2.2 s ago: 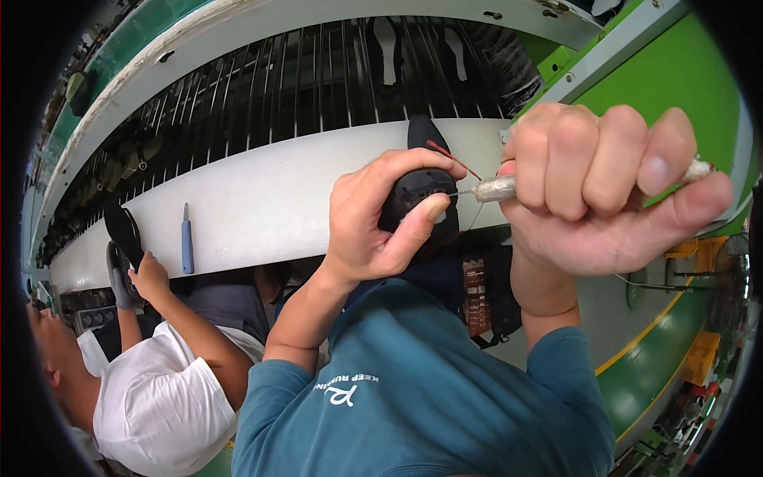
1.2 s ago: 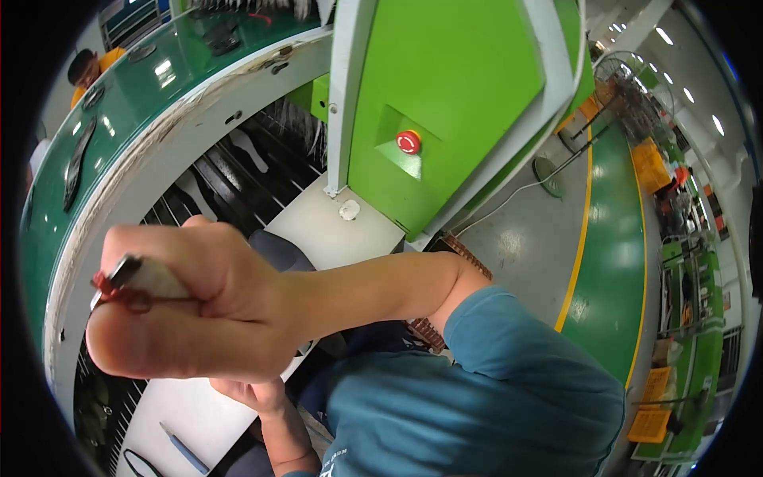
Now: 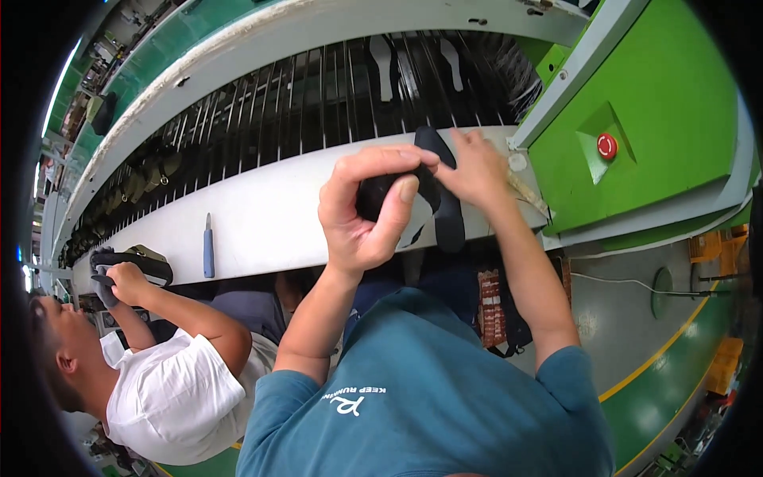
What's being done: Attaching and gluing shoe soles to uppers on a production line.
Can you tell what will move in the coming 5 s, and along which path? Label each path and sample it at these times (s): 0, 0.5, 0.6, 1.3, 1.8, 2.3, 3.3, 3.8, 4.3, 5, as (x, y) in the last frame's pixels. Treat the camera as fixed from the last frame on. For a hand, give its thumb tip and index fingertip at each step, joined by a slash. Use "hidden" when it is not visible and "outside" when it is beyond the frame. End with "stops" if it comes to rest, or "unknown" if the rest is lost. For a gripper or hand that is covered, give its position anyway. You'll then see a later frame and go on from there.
black shoe upper on green last: (399, 205) (390, 209) (391, 206) (382, 200) (379, 198) (385, 192) (379, 179) (376, 180) (377, 183) (381, 203)
black rubber sole: (444, 191) (439, 174) (458, 168) (406, 262) (398, 257) (400, 262) (394, 247) (394, 249) (394, 252) (398, 261)
left hand: (413, 180)/(406, 160) (400, 172)/(400, 155) (392, 171)/(393, 155) (396, 210)/(399, 152) (393, 204)/(398, 151) (374, 287)/(426, 200) (401, 198)/(404, 128) (395, 190)/(403, 141) (396, 193)/(404, 145) (390, 204)/(413, 168)
right hand: (434, 165)/(459, 132) (435, 142)/(445, 134) (461, 138)/(463, 132) (413, 216)/(422, 226) (411, 213)/(420, 225) (420, 230)/(416, 227) (412, 202)/(412, 208) (412, 201)/(412, 208) (412, 204)/(411, 210) (412, 218)/(419, 229)

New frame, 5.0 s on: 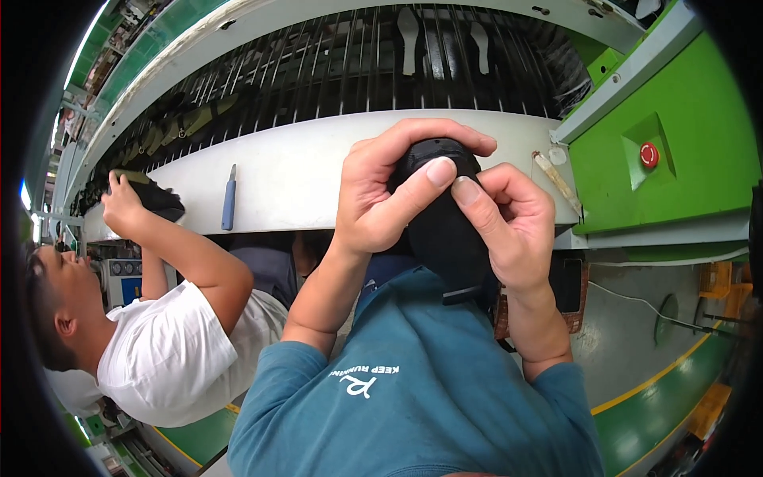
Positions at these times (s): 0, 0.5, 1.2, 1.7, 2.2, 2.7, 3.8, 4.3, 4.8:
black shoe upper on green last: (432, 167) (448, 202) (419, 166) (416, 153) (415, 153) (425, 153) (376, 211) (424, 212) (461, 208)
black rubber sole: (449, 227) (451, 255) (440, 206) (447, 152) (448, 140) (458, 148) (388, 239) (446, 237) (484, 240)
left hand: (445, 168)/(470, 136) (452, 215)/(455, 158) (423, 129)/(453, 102) (366, 70)/(446, 79) (372, 52)/(441, 77) (431, 92)/(435, 66) (363, 234)/(372, 186) (453, 243)/(447, 176) (497, 247)/(502, 183)
right hand: (462, 187)/(464, 201) (437, 222)/(454, 220) (437, 162)/(446, 174) (422, 108)/(447, 119) (422, 92)/(447, 99) (436, 112)/(461, 113) (387, 229)/(416, 215) (449, 224)/(477, 166) (476, 245)/(480, 170)

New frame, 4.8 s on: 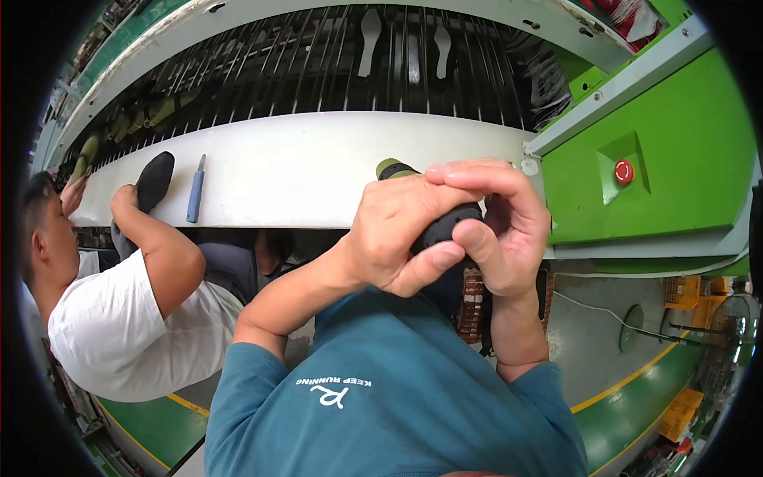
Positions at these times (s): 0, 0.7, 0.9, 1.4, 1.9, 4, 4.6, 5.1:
black shoe upper on green last: (432, 212) (409, 207) (400, 198) (319, 159) (372, 175) (378, 157) (372, 162) (359, 215)
black rubber sole: (453, 244) (430, 232) (420, 223) (348, 169) (424, 183) (384, 121) (379, 149) (373, 245)
left hand: (466, 252)/(474, 190) (433, 248)/(442, 179) (425, 229)/(435, 169) (258, 151)/(282, 134) (359, 151)/(328, 131) (334, 57)/(369, 39) (372, 116)/(358, 74) (335, 206)/(354, 149)
right hand: (446, 248)/(453, 176) (450, 216)/(430, 156) (432, 209)/(424, 152) (419, 214)/(424, 183) (394, 162)/(419, 128) (353, 130)/(397, 82) (355, 163)/(390, 105) (373, 217)/(384, 196)

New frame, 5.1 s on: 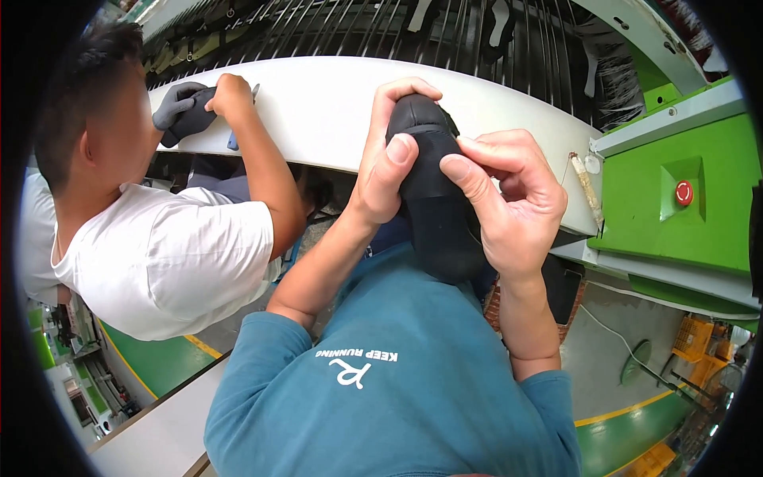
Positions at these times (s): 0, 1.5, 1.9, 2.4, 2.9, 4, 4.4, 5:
black shoe upper on green last: (429, 161) (398, 154) (395, 155) (410, 143) (415, 146) (435, 128) (452, 123) (441, 136)
black rubber sole: (439, 197) (406, 180) (402, 178) (411, 170) (418, 176) (430, 132) (457, 144) (447, 156)
left hand: (409, 141)/(431, 93) (367, 177)/(351, 140) (366, 169)/(352, 141) (387, 153)/(352, 124) (396, 161)/(352, 129) (424, 137)/(371, 95) (420, 174)/(409, 136) (433, 168)/(422, 138)
right hand: (445, 166)/(462, 146) (393, 176)/(404, 168) (392, 173)/(412, 159) (445, 164)/(458, 151) (472, 157)/(473, 139) (483, 151)/(484, 139) (449, 168)/(495, 126) (459, 144)/(479, 129)

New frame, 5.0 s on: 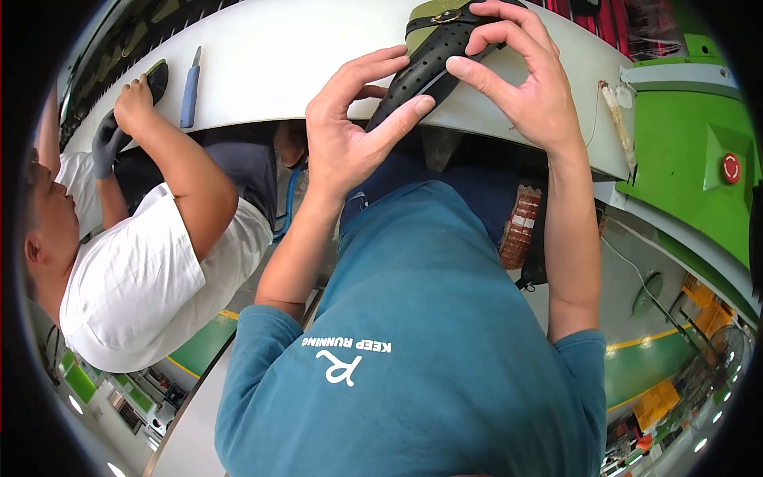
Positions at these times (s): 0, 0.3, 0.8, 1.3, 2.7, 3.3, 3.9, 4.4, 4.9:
black shoe upper on green last: (432, 60) (435, 58) (444, 36) (455, 37) (468, 30) outside (411, 6) (265, 49) hidden
black rubber sole: (444, 86) (446, 89) (440, 66) (453, 63) (463, 51) (491, 26) (436, 50) (264, 28) hidden
left hand: (426, 102)/(405, 64) (429, 102)/(406, 79) (400, 65)/(384, 48) (431, 59)/(391, 45) (437, 43)/(387, 24) (486, 52)/outside (494, 95)/outside (291, 23)/outside unknown
right hand: (458, 68)/(486, 48) (457, 72)/(489, 57) (472, 60)/(497, 54) (479, 50)/(508, 49) (508, 57)/(527, 40) unknown

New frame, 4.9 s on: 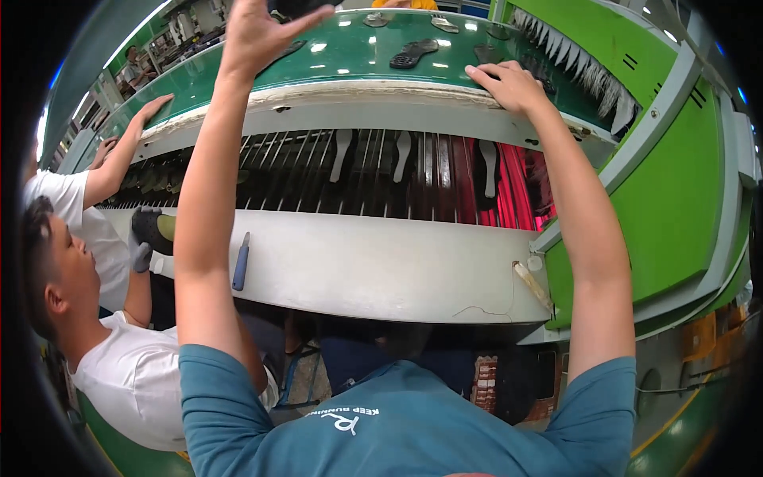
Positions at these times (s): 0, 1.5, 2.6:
black rubber sole: hidden (507, 166) (485, 245)
black shoe upper on green last: (402, 156) (402, 156) (418, 229)
left hand: (341, 16)/outside (473, 246)/(474, 230) (391, 253)/(396, 240)
right hand: (473, 74)/(485, 70) (482, 182)/(519, 158) (470, 259)/(496, 237)

